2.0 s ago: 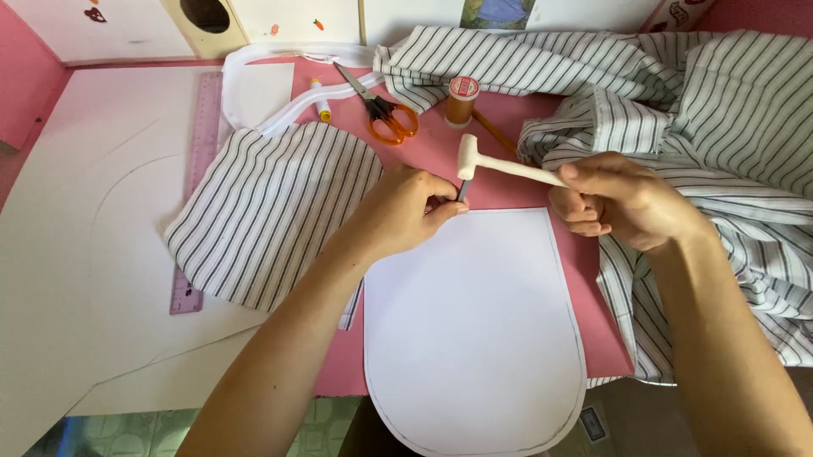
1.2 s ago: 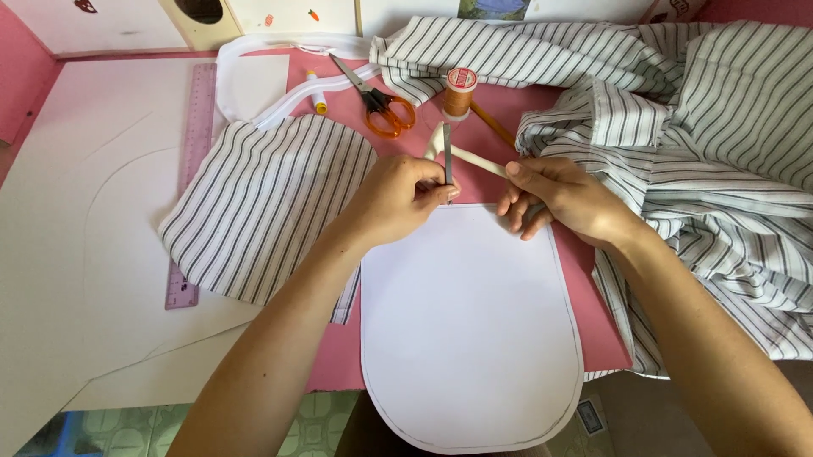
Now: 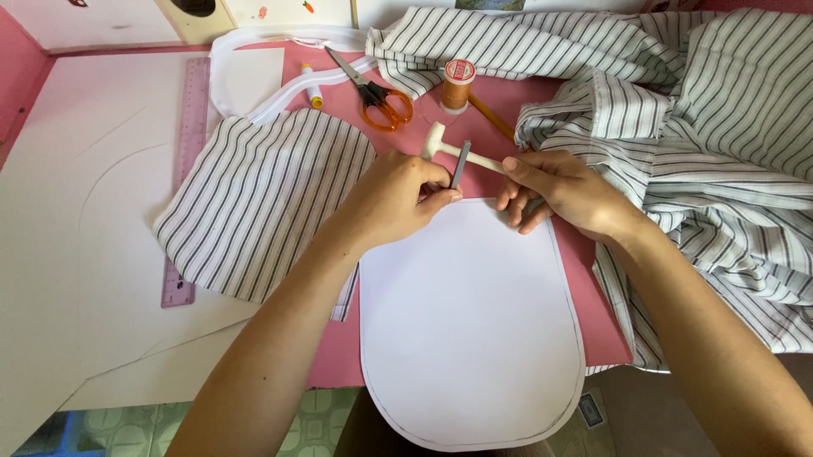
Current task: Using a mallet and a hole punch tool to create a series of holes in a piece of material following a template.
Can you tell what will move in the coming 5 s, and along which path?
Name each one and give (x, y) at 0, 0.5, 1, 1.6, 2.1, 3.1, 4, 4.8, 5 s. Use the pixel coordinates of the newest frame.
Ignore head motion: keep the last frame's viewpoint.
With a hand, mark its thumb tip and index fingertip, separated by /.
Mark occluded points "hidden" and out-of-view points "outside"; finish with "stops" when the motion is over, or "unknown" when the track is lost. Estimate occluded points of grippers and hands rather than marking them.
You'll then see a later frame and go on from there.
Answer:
small wooden mallet: (473, 156) (488, 158) (503, 154) (500, 132) (470, 151) (471, 154) (535, 137) (495, 132) (479, 151)
gray metal hole punch: (460, 169) (459, 166) (453, 180) (458, 168) (447, 161) (459, 167) (455, 171) (443, 165) (436, 158)
left hand: (448, 197)/(445, 200) (459, 195)/(423, 207) (456, 194)/(432, 207) (447, 196)/(445, 198) (448, 190)/(440, 197) (447, 196)/(444, 201) (454, 195)/(430, 209) (438, 197)/(439, 197) (438, 190)/(440, 193)
right hand: (504, 162)/(508, 199) (538, 159)/(549, 203) (569, 161)/(575, 195) (558, 137)/(555, 186) (510, 153)/(512, 195) (507, 154)/(511, 197) (589, 147)/(600, 198) (552, 139)/(546, 189) (513, 155)/(510, 200)

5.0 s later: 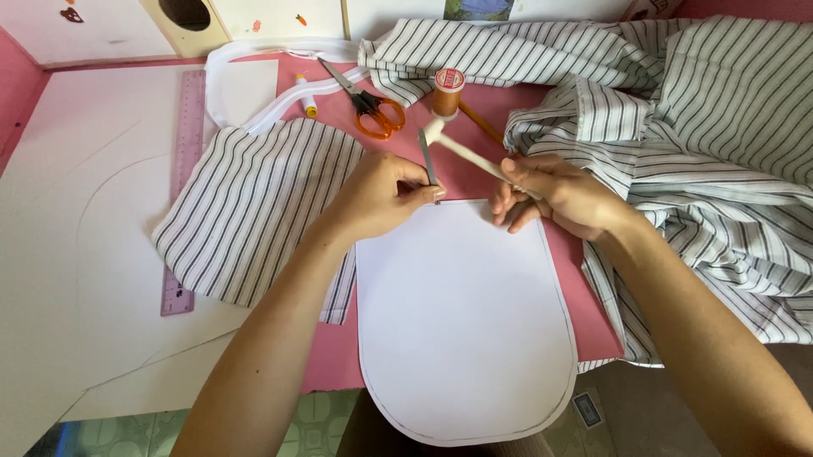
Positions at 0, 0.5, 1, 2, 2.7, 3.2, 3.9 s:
small wooden mallet: (470, 155) (467, 155) (468, 152) (492, 151) (476, 132) (465, 144) (463, 148)
gray metal hole punch: (429, 163) (437, 163) (446, 167) (441, 172) (439, 169) (434, 161) (446, 169)
left hand: (432, 194)/(434, 197) (432, 195)/(430, 201) (435, 196)/(434, 201) (444, 198)/(422, 211) (432, 199)/(436, 203) stops
right hand: (503, 158)/(501, 201) (501, 156)/(502, 198) (503, 154)/(502, 198) (548, 160)/(571, 200) (511, 147)/(506, 190) (499, 150)/(500, 189) (496, 153)/(497, 191)

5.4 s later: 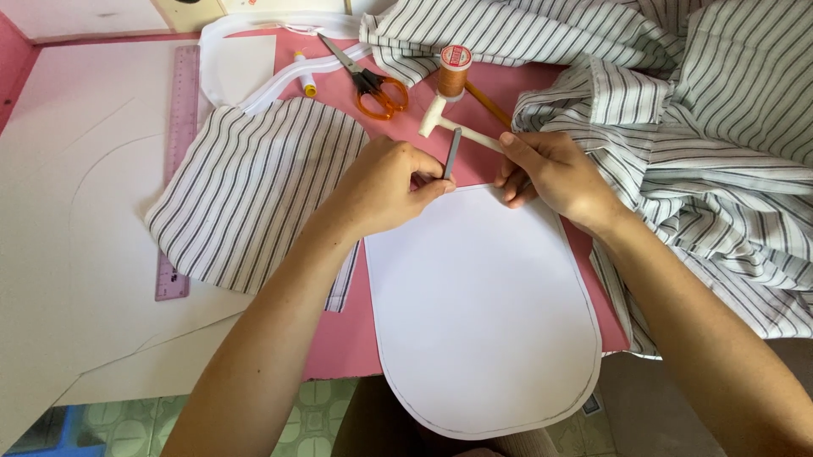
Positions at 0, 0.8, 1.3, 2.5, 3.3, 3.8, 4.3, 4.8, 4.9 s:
small wooden mallet: (467, 132) (528, 123) (466, 125) (466, 134) (463, 132) (463, 133) (463, 134) (552, 68) (484, 142)
left hand: (439, 186)/(444, 186) (451, 185)/(442, 196) (437, 183)/(436, 191) (437, 183)/(438, 185) (434, 184)/(437, 190) (432, 183)/(445, 178) (434, 186)/(446, 178) (446, 187)/(425, 203) (446, 189)/(432, 202)
right hand: (503, 136)/(502, 178) (587, 129)/(591, 177) (505, 132)/(504, 177) (498, 135)/(498, 178) (496, 135)/(497, 179) (495, 137)/(498, 180) (495, 137)/(498, 180) (579, 108)/(573, 163) (541, 133)/(561, 176)

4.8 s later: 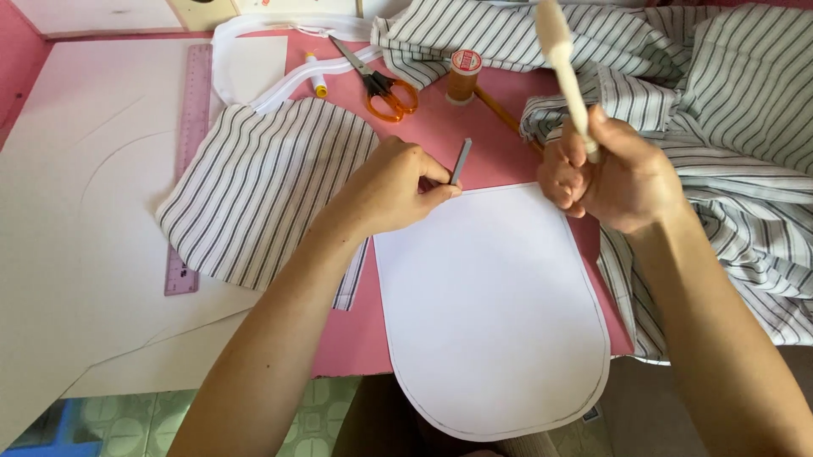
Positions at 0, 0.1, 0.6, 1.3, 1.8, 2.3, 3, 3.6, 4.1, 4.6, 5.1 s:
small wooden mallet: (565, 74) (495, 145) (509, 134) (477, 127) (475, 136) (473, 137) (471, 138) (512, 141) (520, 124) (478, 139) (478, 141)
gray metal hole punch: (460, 164) (459, 165) (458, 167) (455, 158) (439, 143) (452, 152) (456, 160) (456, 165) (456, 163) (434, 168) (427, 142)
left hand: (456, 189)/(435, 204) (456, 191)/(441, 203) (456, 189)/(420, 202) (442, 186)/(449, 192) (438, 180)/(442, 185) (443, 187)/(441, 195) (445, 187)/(445, 195) (457, 188)/(425, 204) (456, 188)/(443, 200) (445, 185)/(457, 188) (436, 182)/(443, 181)
right hand: (591, 113)/(583, 167) (552, 138)/(571, 180) (571, 141)/(585, 186) (515, 139)/(511, 182) (509, 143)/(506, 184) (507, 141)/(505, 183) (508, 142)/(505, 184) (580, 141)/(595, 184) (572, 136)/(583, 177) (521, 139)/(518, 184) (518, 142)/(516, 183)

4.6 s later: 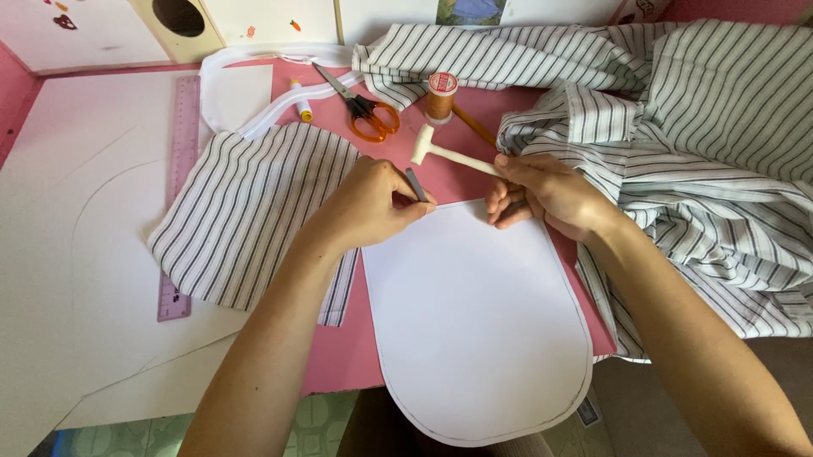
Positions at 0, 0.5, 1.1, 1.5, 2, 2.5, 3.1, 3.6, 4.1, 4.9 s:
small wooden mallet: (456, 156) (456, 158) (457, 157) (457, 158) (541, 88) (493, 153) (462, 134) (456, 149) stops
gray metal hole punch: (415, 185) (408, 160) (433, 172) (434, 173) (433, 178) (432, 186) (425, 175) (418, 166) (429, 172) (430, 177)
left hand: (426, 201)/(438, 203) (418, 198)/(426, 197) (427, 202)/(422, 210) (426, 201)/(422, 209) (424, 204)/(426, 206) (437, 207)/(404, 221) (419, 201)/(429, 198) (418, 200)/(417, 201) (425, 205)/(424, 207) (423, 207)/(422, 210)
right hand: (495, 155)/(495, 197) (493, 158)/(494, 196) (492, 155)/(492, 196) (492, 156)/(492, 196) (573, 111)/(548, 165) (548, 154)/(555, 200) (506, 143)/(500, 186) (493, 150)/(493, 192) stops

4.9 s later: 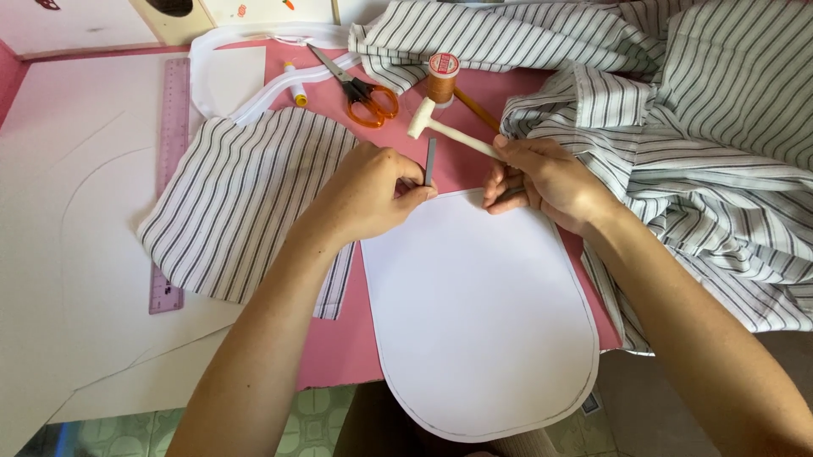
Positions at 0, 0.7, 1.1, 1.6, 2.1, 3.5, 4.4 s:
small wooden mallet: (455, 135) (454, 135) (455, 136) (453, 136) (532, 108) (463, 133) (461, 131)
gray metal hole punch: (429, 164) (431, 164) (432, 165) (432, 167) (431, 169) (419, 149) (426, 156)
left hand: (421, 195)/(421, 199) (423, 194)/(423, 198) (423, 195)/(425, 197) (423, 194)/(426, 197) (433, 194)/(405, 209) (419, 183)/(420, 188) (417, 187)/(426, 187)
right hand: (494, 135)/(494, 180) (493, 137)/(493, 179) (493, 136)/(493, 180) (492, 136)/(493, 181) (585, 119)/(587, 173) (501, 140)/(504, 186) (499, 141)/(503, 186)

